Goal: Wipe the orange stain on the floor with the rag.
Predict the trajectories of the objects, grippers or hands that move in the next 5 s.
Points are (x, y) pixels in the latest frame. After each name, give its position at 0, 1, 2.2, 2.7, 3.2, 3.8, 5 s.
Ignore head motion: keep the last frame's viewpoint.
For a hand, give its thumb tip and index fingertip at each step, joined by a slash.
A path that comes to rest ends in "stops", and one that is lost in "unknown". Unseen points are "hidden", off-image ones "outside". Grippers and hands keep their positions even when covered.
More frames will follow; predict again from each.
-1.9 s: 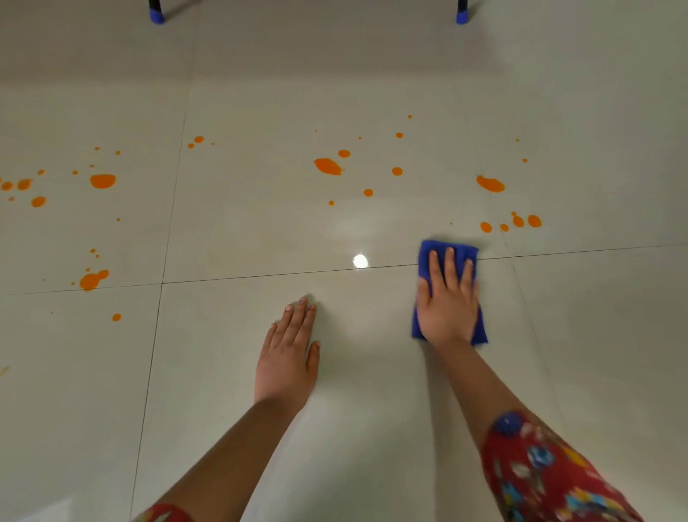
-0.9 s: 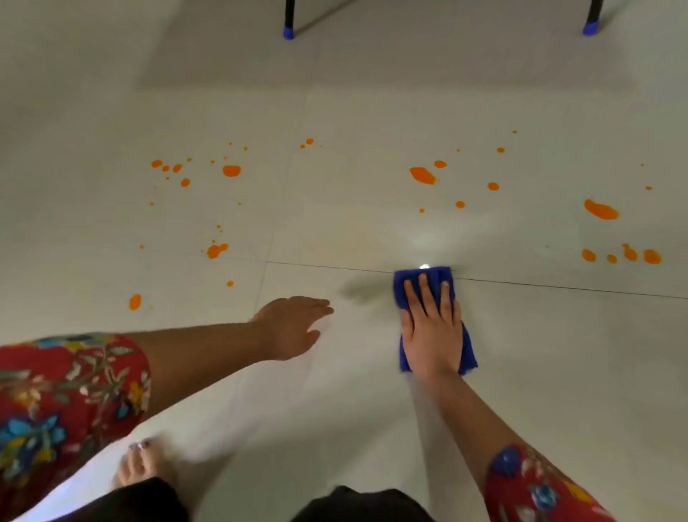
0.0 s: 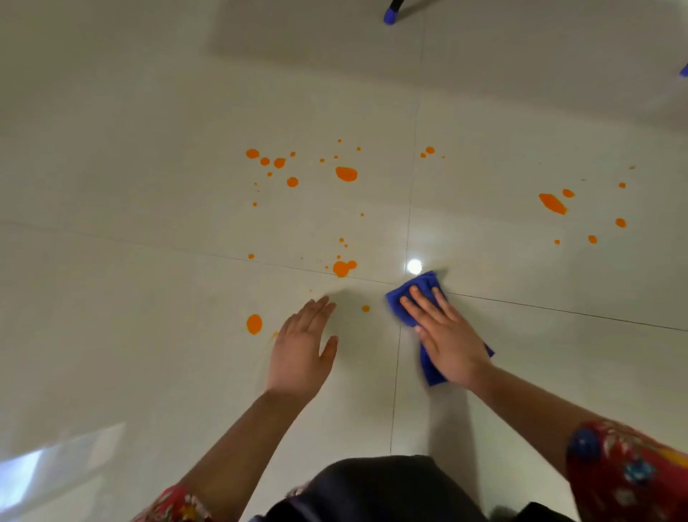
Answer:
blue rag: (434, 325) (258, 335) (274, 336) (278, 260) (292, 282) (373, 288) (380, 226)
left hand: (332, 336)/(331, 303) (185, 365)/(171, 336) (185, 367)/(170, 335) (210, 299)/(203, 273) (212, 288)/(205, 265) (244, 289)/(241, 264) (253, 267)/(242, 240)
right hand: (415, 322)/(403, 299) (236, 359)/(214, 347) (251, 354)/(228, 341) (248, 261)/(244, 239) (270, 300)/(255, 280) (354, 308)/(333, 286) (353, 221)/(354, 197)

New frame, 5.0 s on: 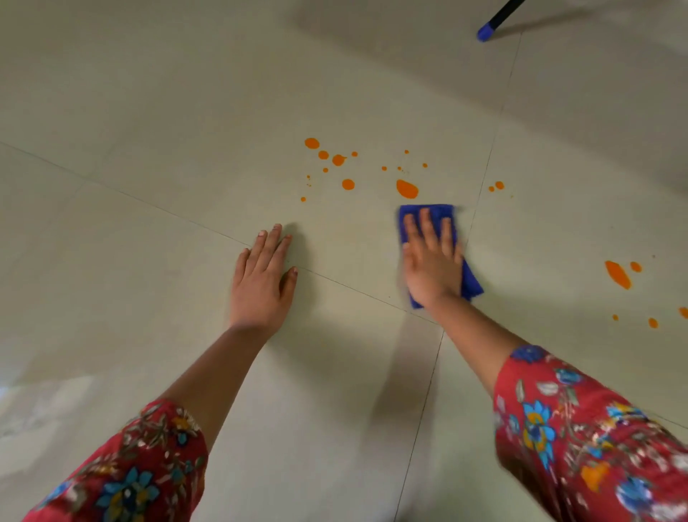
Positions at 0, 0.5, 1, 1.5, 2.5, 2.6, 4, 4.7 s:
blue rag: (435, 255) (400, 270) (350, 284) (326, 284) (359, 312) (360, 312) (534, 206) (573, 204)
left hand: (291, 267)/(285, 234) (270, 254)/(261, 222) (248, 258)/(247, 230) (243, 261)/(247, 233) (405, 365)/(392, 323) (406, 364)/(391, 333) (481, 170)/(489, 176) (542, 241)/(510, 253)
right hand: (408, 243)/(413, 216) (371, 262)/(370, 233) (319, 297)/(304, 268) (300, 299)/(284, 272) (446, 322)/(432, 321) (443, 332)/(427, 327) (550, 153)/(520, 177) (616, 124)/(593, 148)

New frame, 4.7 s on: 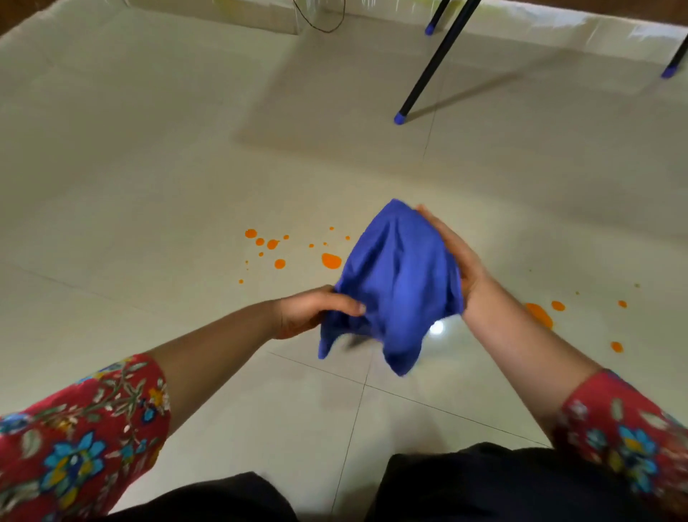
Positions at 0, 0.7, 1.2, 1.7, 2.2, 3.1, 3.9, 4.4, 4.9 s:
blue rag: (396, 282) (367, 326) (352, 267) (317, 225) (294, 289) (275, 314) (251, 250) (276, 224) (280, 288)
left hand: (369, 315)/(371, 321) (304, 303)/(311, 308) (315, 259)/(319, 245) (260, 240)/(276, 231) (225, 321)/(246, 306) (195, 324)/(191, 301) (200, 294)/(191, 271) stops
right hand: (419, 216)/(384, 244) (420, 310)/(409, 302) (403, 246)/(389, 234) (379, 236)/(374, 228) (349, 322)/(340, 311) (257, 326)/(242, 315) (229, 260)/(219, 243) (253, 223)/(255, 205) (262, 298)/(250, 276)

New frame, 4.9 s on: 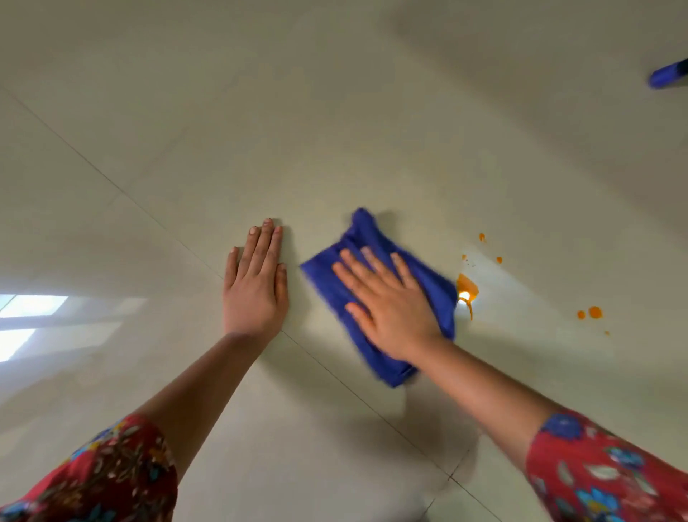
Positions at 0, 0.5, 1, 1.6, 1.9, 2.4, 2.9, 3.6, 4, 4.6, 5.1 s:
blue rag: (382, 296) (453, 245) (510, 219) (480, 330) (455, 306) (529, 405) (564, 381) (587, 311) (633, 253) (527, 251) (471, 237)
left hand: (278, 265)/(275, 227) (288, 252)/(289, 214) (376, 269)/(370, 222) (385, 273)/(381, 229) (385, 275)/(380, 231) (433, 328)/(433, 287) (437, 332)/(442, 291) (479, 295)/(482, 256) (473, 276)/(477, 234) (463, 265)/(463, 227) (343, 271)/(333, 235)
right hand: (354, 300)/(345, 261) (423, 235)/(430, 201) (474, 203)/(487, 173) (455, 314)/(470, 279) (430, 299)/(434, 261) (494, 391)/(507, 350) (536, 364)/(542, 329) (561, 290)/(579, 260) (610, 228)/(638, 206) (503, 238)/(507, 205) (440, 230)/(440, 197)

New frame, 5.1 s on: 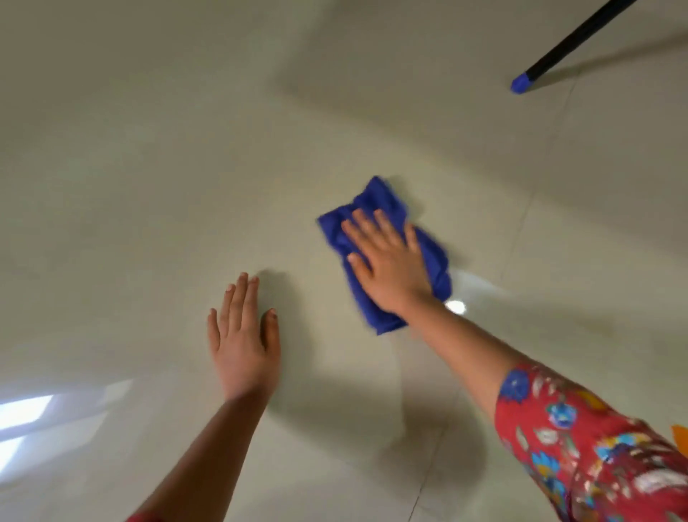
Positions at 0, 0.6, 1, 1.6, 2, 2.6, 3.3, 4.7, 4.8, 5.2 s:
blue rag: (385, 255) (344, 270) (376, 387) (544, 335) (533, 442) (540, 435) outside outside outside outside
left hand: (266, 314)/(251, 281) (218, 382)/(197, 350) (227, 405)/(210, 369) (350, 388)/(351, 345) (410, 412)/(417, 362) (445, 434)/(463, 383) (535, 449)/(563, 403) (631, 439)/(636, 389) stops
right hand: (353, 255)/(350, 225) (314, 276)/(307, 245) (341, 402)/(326, 361) (509, 317)/(515, 283) (493, 430)/(496, 385) (508, 418)/(513, 373) outside outside outside outside

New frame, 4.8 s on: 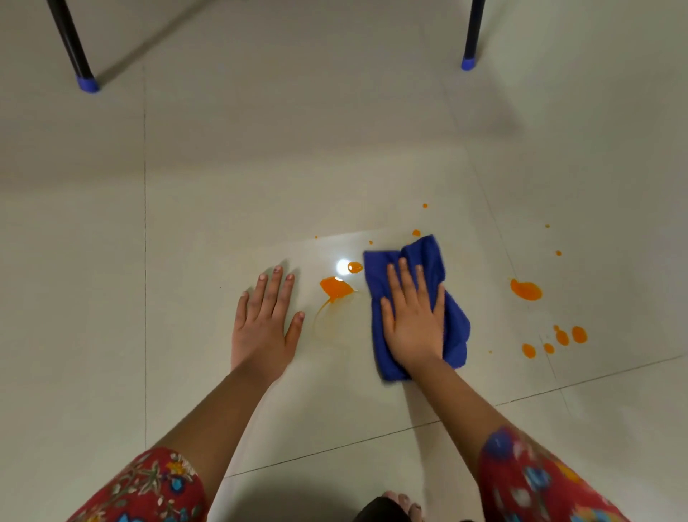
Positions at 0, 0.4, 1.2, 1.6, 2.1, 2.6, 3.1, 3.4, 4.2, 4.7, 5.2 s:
blue rag: (414, 308) (416, 261) (423, 237) (417, 281) (421, 303) (351, 264) (251, 294) (205, 256) (392, 211) (441, 223) (422, 263)
left hand: (296, 313)/(284, 275) (295, 313)/(285, 275) (296, 312)/(281, 272) (274, 309)/(268, 270) (220, 305)/(208, 270) (193, 312)/(172, 281) (191, 314)/(170, 286) (197, 312)/(174, 288) (287, 295)/(263, 258) stops
right hand: (388, 299)/(396, 267) (392, 250)/(401, 223) (397, 230)/(398, 203) (390, 284)/(380, 255) (396, 301)/(388, 270) (320, 258)/(326, 228) (222, 311)/(201, 285) (177, 266)/(166, 241) (366, 199)/(377, 176) (417, 212)/(428, 190) (396, 254)/(401, 227)

